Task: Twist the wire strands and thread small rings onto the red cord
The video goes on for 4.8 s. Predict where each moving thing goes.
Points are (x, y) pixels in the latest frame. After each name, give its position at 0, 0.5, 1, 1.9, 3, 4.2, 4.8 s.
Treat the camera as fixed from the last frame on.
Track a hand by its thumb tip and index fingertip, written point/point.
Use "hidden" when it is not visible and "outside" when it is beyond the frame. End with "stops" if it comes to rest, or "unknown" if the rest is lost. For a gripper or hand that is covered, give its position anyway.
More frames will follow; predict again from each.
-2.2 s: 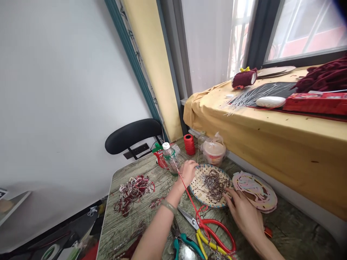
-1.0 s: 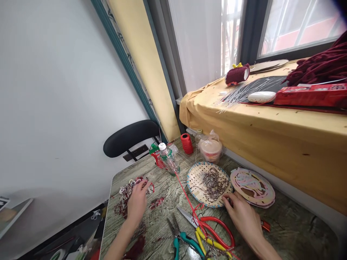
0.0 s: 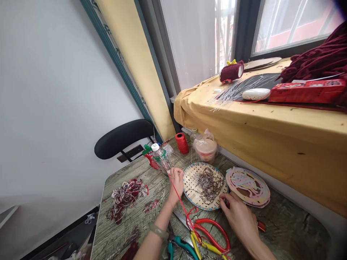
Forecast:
left hand: (180, 172)/(183, 173) (193, 171)/(193, 173) (188, 169)/(190, 171) (186, 167)/(187, 168) (190, 161)/(192, 162) (149, 199)/(153, 197) (178, 193)/(186, 190)

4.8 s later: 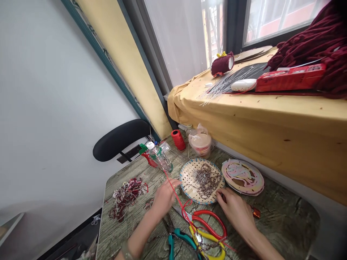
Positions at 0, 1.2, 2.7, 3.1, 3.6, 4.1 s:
tangled bundle of brown patterned cords: (206, 179) (188, 156) (191, 171) (191, 173) (192, 173) (202, 180)
small white ring: hidden (207, 177) hidden (208, 170) (210, 168) (212, 165)
left hand: (175, 188)/(183, 184) (183, 155)/(181, 152) (189, 176)/(191, 175) (189, 177)/(190, 177) (185, 174)/(188, 174) (206, 170)/(208, 170)
right hand: (220, 193)/(218, 196) (220, 192)/(218, 193) (211, 172)/(208, 173) (212, 170)/(210, 172) (213, 174)/(209, 176) (214, 164)/(211, 163)

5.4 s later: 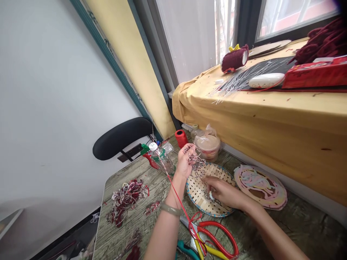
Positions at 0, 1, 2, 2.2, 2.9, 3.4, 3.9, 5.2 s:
tangled bundle of brown patterned cords: (196, 161) (209, 176) (207, 175) (207, 177) (209, 176) (206, 169) (205, 169) (209, 174)
small white ring: (211, 195) (223, 178) (215, 174) (214, 172) (215, 172) (213, 176) (210, 174) (209, 183)
left hand: (195, 147)/(194, 147) (205, 191)/(209, 188) (211, 174)/(212, 171) (208, 172)/(208, 171) (208, 174)/(208, 172) (212, 178)/(211, 175) (212, 178)/(210, 175) (206, 181)/(206, 182)
right hand: (217, 192)/(209, 194) (225, 177)/(220, 177) (214, 172)/(213, 171) (214, 171)/(214, 170) (217, 170)/(214, 169) (212, 175)/(210, 173) (212, 173)/(211, 171) (228, 163)/(227, 172)

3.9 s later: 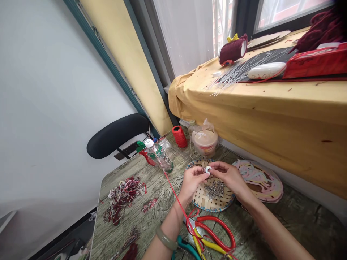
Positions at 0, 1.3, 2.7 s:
small white ring: (208, 170) (207, 179) (207, 177)
left hand: (210, 174)/(208, 171) (204, 176)/(204, 178) (206, 176)/(205, 176)
right hand: (210, 169)/(209, 167) (227, 158)/(225, 167) (221, 166)/(220, 168)

